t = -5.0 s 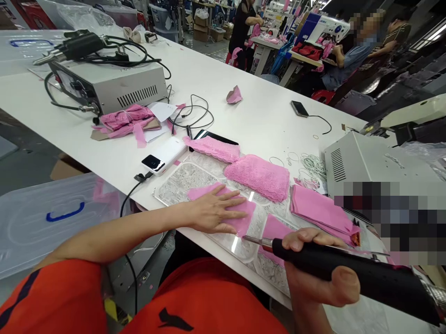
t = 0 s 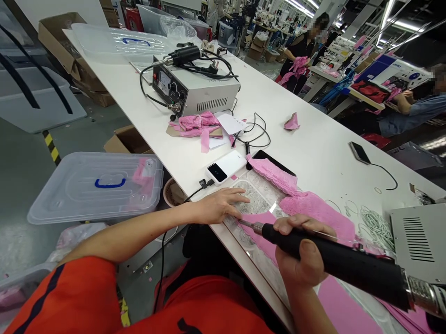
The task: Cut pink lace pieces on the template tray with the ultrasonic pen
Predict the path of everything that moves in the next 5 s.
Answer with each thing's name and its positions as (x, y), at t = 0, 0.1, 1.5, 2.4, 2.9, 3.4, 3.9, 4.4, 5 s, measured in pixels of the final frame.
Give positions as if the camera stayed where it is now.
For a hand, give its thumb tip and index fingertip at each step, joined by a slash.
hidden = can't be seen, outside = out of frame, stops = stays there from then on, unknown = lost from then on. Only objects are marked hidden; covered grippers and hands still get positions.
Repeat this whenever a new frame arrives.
black ultrasonic cutting pen: (345, 263) (346, 263) (382, 245) (379, 248) (372, 248) (364, 248) (346, 241) outside (414, 271)
left hand: (225, 209)/(240, 220) (225, 208)/(240, 220) (258, 229)/(263, 226) (240, 231)/(250, 228) (236, 232)/(247, 228) (231, 234)/(242, 229) (231, 233)/(242, 229) (244, 229)/(260, 228) (255, 234)/(265, 226)
right hand: (303, 236)/(307, 230) (301, 236)/(305, 231) (344, 220)/(347, 220) (338, 222)/(341, 222) (332, 224)/(335, 222) (322, 224)/(325, 219) (307, 220)/(311, 216) (395, 250)/(397, 248) (374, 240)/(377, 239)

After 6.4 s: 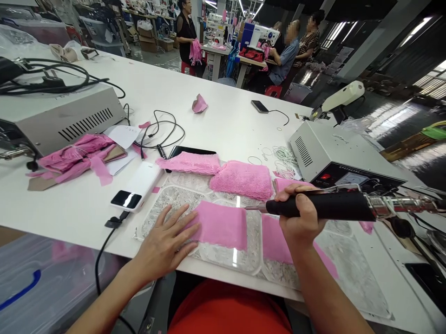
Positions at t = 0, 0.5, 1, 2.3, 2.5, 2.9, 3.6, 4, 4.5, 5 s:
black ultrasonic cutting pen: (326, 206) (322, 205) (338, 219) (342, 223) (376, 222) (379, 217) (377, 216) (365, 213) (378, 220) (373, 220)
left hand: (193, 240)/(201, 225) (192, 238)/(203, 224) (239, 284)/(246, 262) (241, 280)/(249, 259) (244, 276)/(254, 258) (273, 252)/(276, 240) (272, 252)/(276, 240) (273, 253)/(276, 240) (272, 270)/(277, 255) (270, 274)/(277, 259)
right hand: (295, 195)/(296, 192) (294, 194)/(296, 193) (306, 211)/(305, 206) (307, 219)/(305, 214) (334, 214)/(331, 208) (344, 207)/(341, 201) (341, 206)/(339, 199) (332, 203)/(331, 199) (342, 213)/(339, 206) (334, 214)/(333, 209)

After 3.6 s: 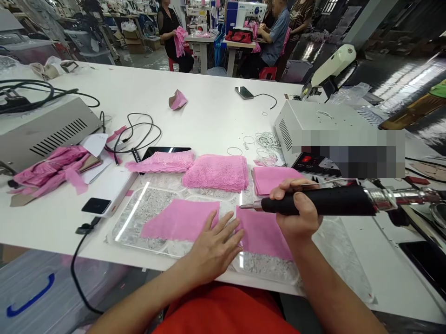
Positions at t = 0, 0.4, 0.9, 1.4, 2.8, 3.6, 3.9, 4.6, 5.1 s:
black ultrasonic cutting pen: (328, 201) (316, 199) (326, 207) (320, 207) (357, 211) (376, 212) (368, 212) (408, 223) (443, 233)
left hand: (239, 245)/(245, 233) (240, 246)/(245, 234) (237, 264)/(244, 249) (235, 268)/(243, 252) (239, 240)/(245, 227) (239, 240)/(245, 227) (239, 240)/(246, 227) stops
right hand: (294, 193)/(293, 187) (286, 192)/(286, 187) (293, 201)/(291, 195) (285, 204)/(284, 198) (319, 200)/(319, 194) (336, 202)/(336, 196) (327, 201)/(328, 198) (357, 209)/(359, 204) (383, 216)/(381, 210)

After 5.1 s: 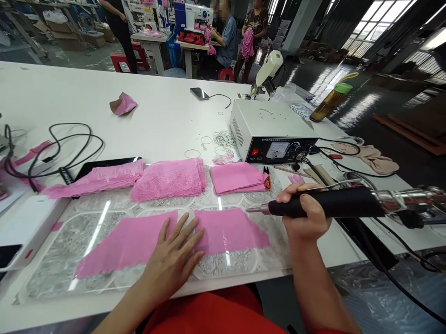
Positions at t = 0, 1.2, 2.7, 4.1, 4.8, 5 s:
black ultrasonic cutting pen: (333, 203) (330, 209) (386, 238) (274, 295) stops
pink lace piece with lining: (230, 231) (230, 231) (230, 231) (159, 247) (122, 266) (117, 268)
left hand: (196, 247)/(204, 231) (197, 247)/(205, 231) (197, 247)/(206, 229) (127, 234)/(125, 230) (82, 277)/(87, 270) (79, 287)/(85, 269)
right hand: (300, 198)/(299, 193) (297, 202)/(297, 199) (335, 226)/(331, 222) (226, 274)/(225, 267) (172, 267)/(163, 264) (171, 266)/(161, 266)

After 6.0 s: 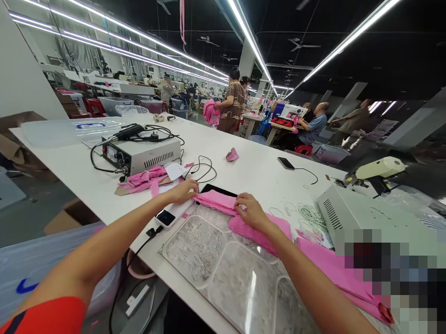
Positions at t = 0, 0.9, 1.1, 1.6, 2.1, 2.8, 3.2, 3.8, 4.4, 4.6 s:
pink lace piece: (268, 229) (256, 221) (254, 222) (232, 265) (235, 272) stops
pink lace piece: hidden hidden hidden (269, 229) (269, 229) (269, 229) (269, 229) (270, 228) (275, 227) (304, 235)
left hand: (199, 193)/(197, 196) (246, 220)/(244, 222) (252, 214)/(250, 218) (223, 252)/(220, 255) (233, 225)/(231, 229) (233, 227)/(229, 231) (232, 227)/(229, 230) (233, 223)/(232, 228) (277, 240)/(261, 231) (287, 239)/(280, 233)
right hand: (237, 205)/(234, 208) (268, 240)/(269, 229) (273, 234)/(270, 222) (260, 293)/(251, 290) (268, 243)/(262, 240) (246, 232)/(242, 230) (248, 233)/(242, 231) (239, 228)/(237, 229) (276, 215)/(275, 217) (324, 230)/(324, 233)

